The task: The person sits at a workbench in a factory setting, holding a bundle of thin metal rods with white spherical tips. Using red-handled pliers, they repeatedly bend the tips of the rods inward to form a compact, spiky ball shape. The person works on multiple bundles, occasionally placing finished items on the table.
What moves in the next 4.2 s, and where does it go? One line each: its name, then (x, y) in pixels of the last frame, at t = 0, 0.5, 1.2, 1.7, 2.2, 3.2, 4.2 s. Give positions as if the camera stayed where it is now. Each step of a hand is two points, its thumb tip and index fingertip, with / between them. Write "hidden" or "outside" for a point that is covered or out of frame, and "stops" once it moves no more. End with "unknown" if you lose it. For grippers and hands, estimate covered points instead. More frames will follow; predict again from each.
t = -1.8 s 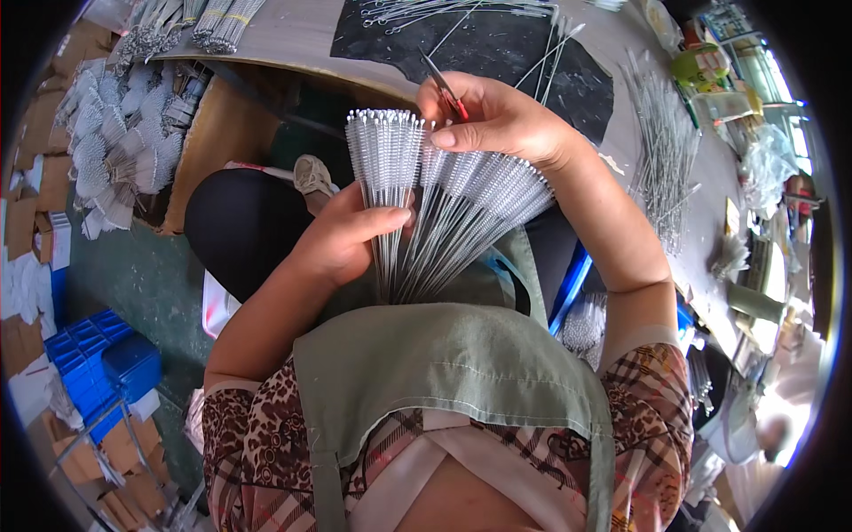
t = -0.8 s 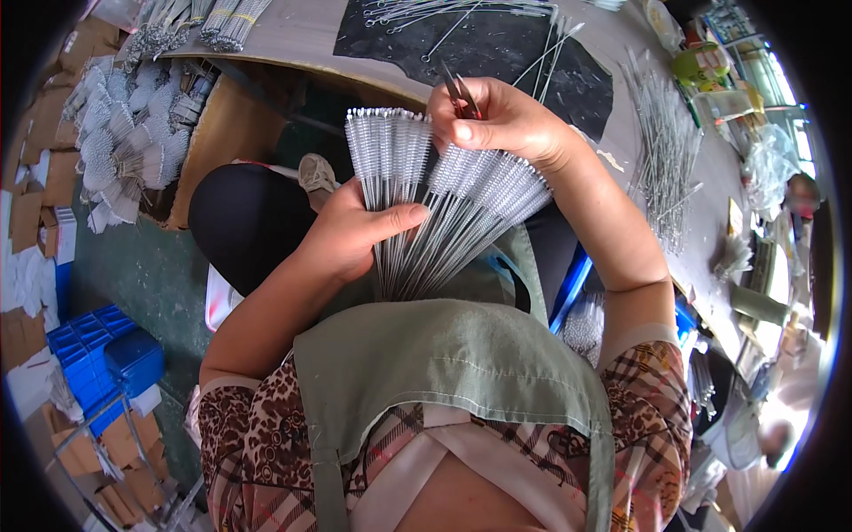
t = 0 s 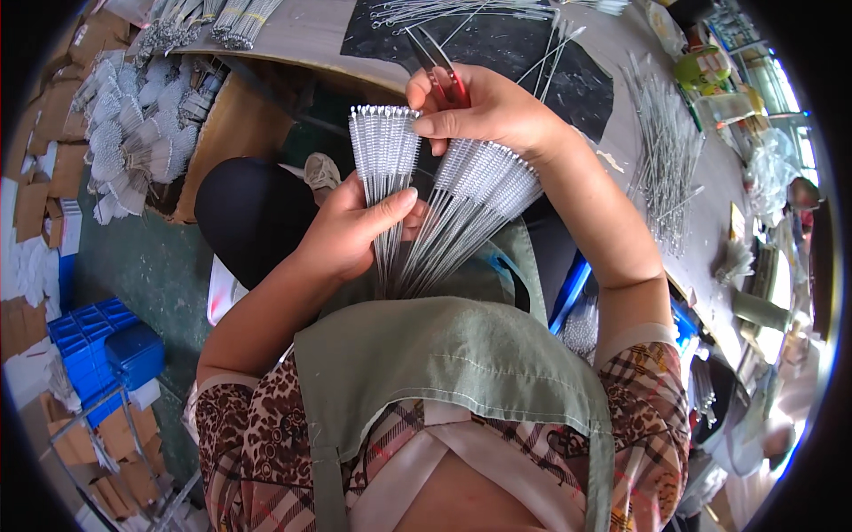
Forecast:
red-handled snips: (443, 73) (448, 83) (442, 83) (443, 82) (465, 88) (453, 85) (464, 88)
right hand: (417, 133)/(425, 117) (422, 138)/(427, 119) (423, 137)/(422, 121) (430, 135)/(423, 122) (446, 126)/(449, 134) (438, 121)/(439, 126) (440, 137)/(436, 119)

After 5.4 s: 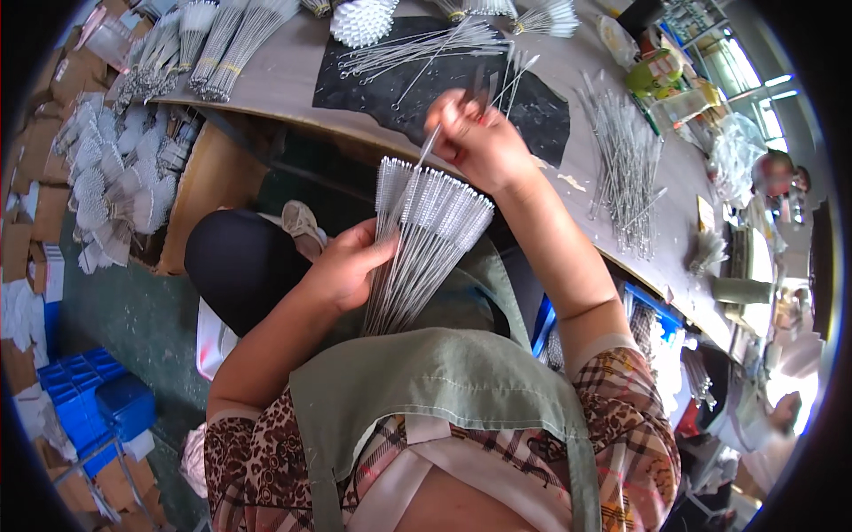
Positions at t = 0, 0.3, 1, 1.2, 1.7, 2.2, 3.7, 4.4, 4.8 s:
red-handled snips: (479, 93) (468, 103) (443, 127) (449, 129) (453, 132) (454, 125) (445, 125) (434, 123) (433, 125)
single wire brush: (425, 154) (508, 97) (510, 105) stops
left hand: (396, 236)/(407, 227) (402, 235)/(415, 226) (395, 229)/(404, 228) (396, 238)/(399, 235) (395, 238)/(392, 237) (395, 231)/(399, 230) (389, 224)/(405, 230) (389, 226)/(399, 223) (384, 224)/(396, 223)
right hand: (442, 110)/(439, 125) (517, 12)/(508, 19) (416, 175)/(420, 165) (426, 180)/(422, 161) (427, 171)/(427, 167) (428, 171)/(423, 157) (420, 168)/(424, 159) (414, 170)/(409, 153) (414, 172)/(407, 155)

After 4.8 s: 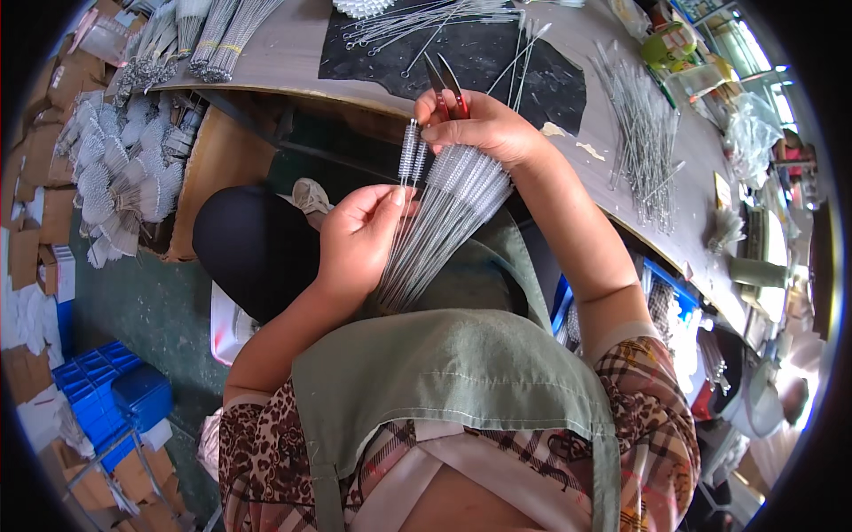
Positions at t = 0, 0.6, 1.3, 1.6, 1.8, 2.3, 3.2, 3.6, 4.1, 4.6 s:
red-handled snips: (446, 90) (428, 83) (334, 121) outside (454, 58) (466, 67) (410, 97) (401, 93) (390, 93) (373, 92)
bundle of wire brushes: (433, 223) (429, 227) (417, 213) (181, 248) (189, 269) (274, 321) hidden hidden hidden hidden
banded bundle of white-tipped brushes: (213, 32) (213, 32) (213, 32) (213, 32) (213, 32) (213, 32) (213, 32) (225, 5) outside outside
banded bundle of wire brushes: (238, 36) (238, 36) (238, 36) hidden hidden hidden (256, 17) (253, 9) outside outside
left hand: (398, 194)/(411, 193) (384, 180)/(421, 199) (431, 273)/(417, 219) (184, 242)/(162, 210) (211, 301)/(184, 285) (266, 357)/(252, 308) (259, 46)/(234, 44) (256, 30)/(248, 39) (209, 2)/(204, 10) (311, 26)/(291, 13)
right hand: (429, 139)/(420, 122) (414, 105)/(414, 137) (334, 135)/(350, 116) outside/(455, 12) (449, 74)/(460, 91) (453, 84)/(460, 100) (414, 101)/(409, 91) (405, 96)/(402, 88) (398, 97)/(397, 90) (388, 100)/(391, 94)

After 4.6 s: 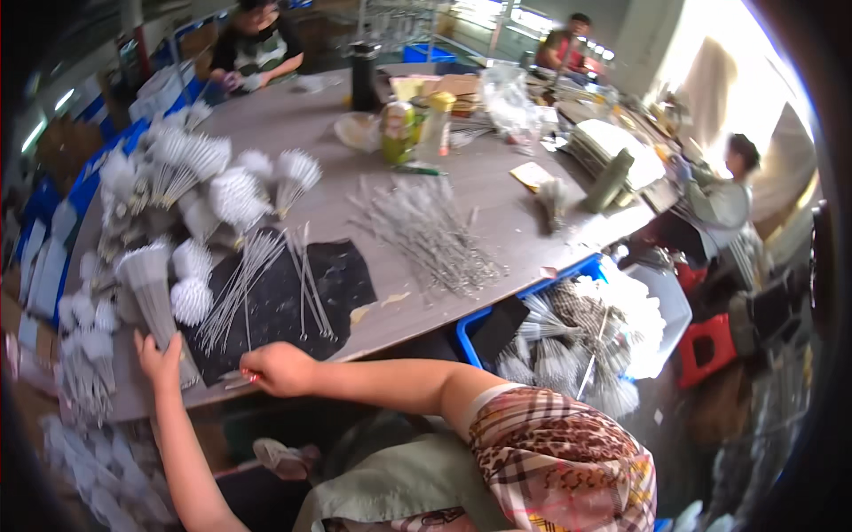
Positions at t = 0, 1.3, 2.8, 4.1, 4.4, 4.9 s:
red-handled snips: (241, 379) (312, 395) (322, 392) (340, 407) (340, 341) (408, 125)
banded bundle of white-tipped brushes: (149, 303) (274, 425) (298, 412) (323, 421) (320, 420) (319, 410)
single wire brush: hidden hidden hidden hidden (323, 380) (404, 164)
left hand: (174, 337)/(155, 331) (327, 442)/(295, 409) (327, 430)/(302, 412) (353, 458)/(334, 420) (357, 453)/(334, 417) (348, 440)/(323, 414)
right hand: (253, 378)/(252, 371) (314, 443)/(279, 394) (313, 404)/(305, 400) (344, 415)/(334, 407) (321, 362)/(324, 356) (403, 138)/(409, 141)

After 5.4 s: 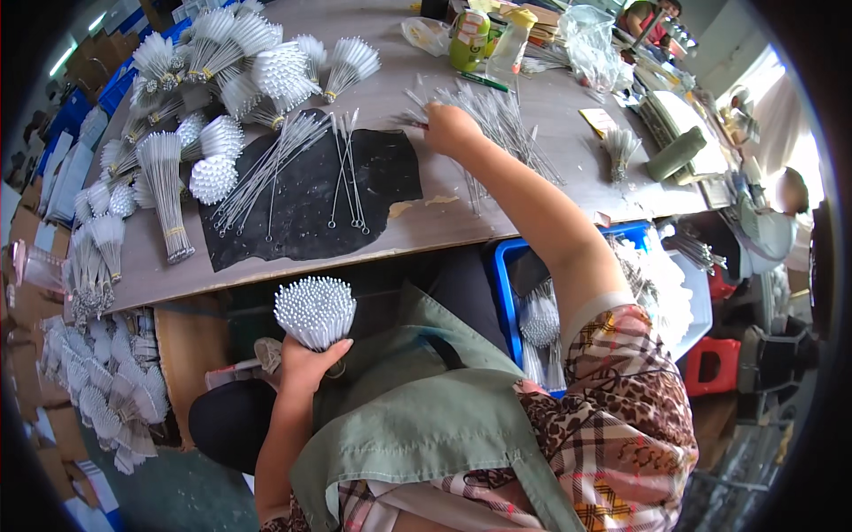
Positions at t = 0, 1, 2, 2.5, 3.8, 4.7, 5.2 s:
red-handled snips: (417, 124) (368, 289) (368, 311) (361, 338) (366, 349) (382, 344) (380, 344)
banded bundle of white-tipped brushes: (315, 311) (321, 315) (295, 320) (306, 321) (312, 327) (324, 332) (326, 337)
left hand: (347, 344)/(326, 315) (335, 322)/(326, 298) (311, 324)/(308, 304) (315, 329)/(306, 310) (315, 336)/(312, 312) (328, 342)/(310, 310) (325, 340)/(307, 312)
right hand: (425, 126)/(434, 117) (362, 341)/(327, 273) (383, 313)/(375, 335) (376, 331)/(383, 367) (382, 348)/(388, 351) (395, 342)/(406, 335) (393, 345)/(406, 336)

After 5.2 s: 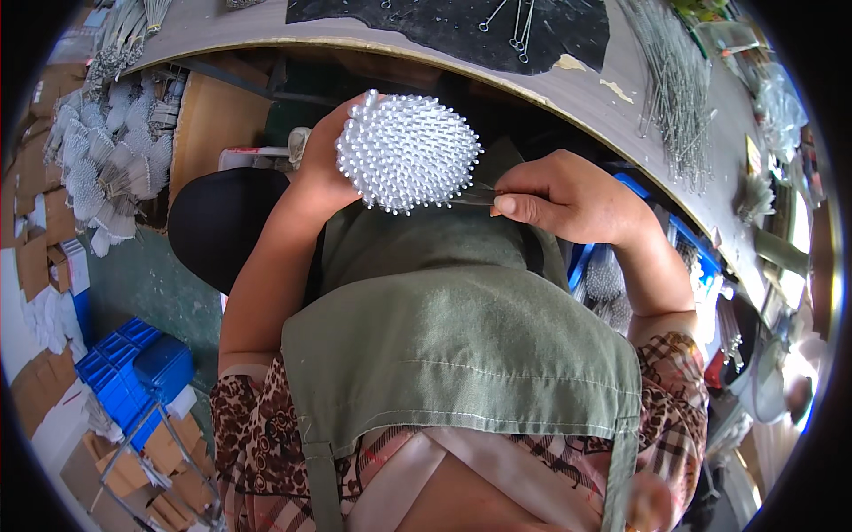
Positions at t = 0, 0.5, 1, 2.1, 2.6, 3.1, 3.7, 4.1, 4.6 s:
red-handled snips: (477, 197) (476, 201) hidden (505, 128) (519, 123) (533, 118) (528, 116) (526, 116) (526, 130)
banded bundle of white-tipped brushes: (407, 152) (408, 154) (403, 152) (391, 113) (395, 129) (391, 109) (394, 110) (392, 112) (389, 116)
left hand: (406, 156)/(398, 110) (405, 148)/(403, 109) (403, 158)/(399, 110) (340, 110)/(379, 84) (304, 113)/(360, 87) (316, 117)/(373, 87) (386, 134)/(400, 99) (412, 143)/(411, 104) (401, 137)/(404, 100)
right hand: (501, 210)/(508, 205) (498, 212)/(507, 209) (486, 194)/(500, 197) (470, 176)/(480, 157) (464, 156)/(477, 143) (473, 142)/(484, 135) (475, 145)/(494, 135) (475, 145)/(483, 132) (474, 163)/(479, 146)

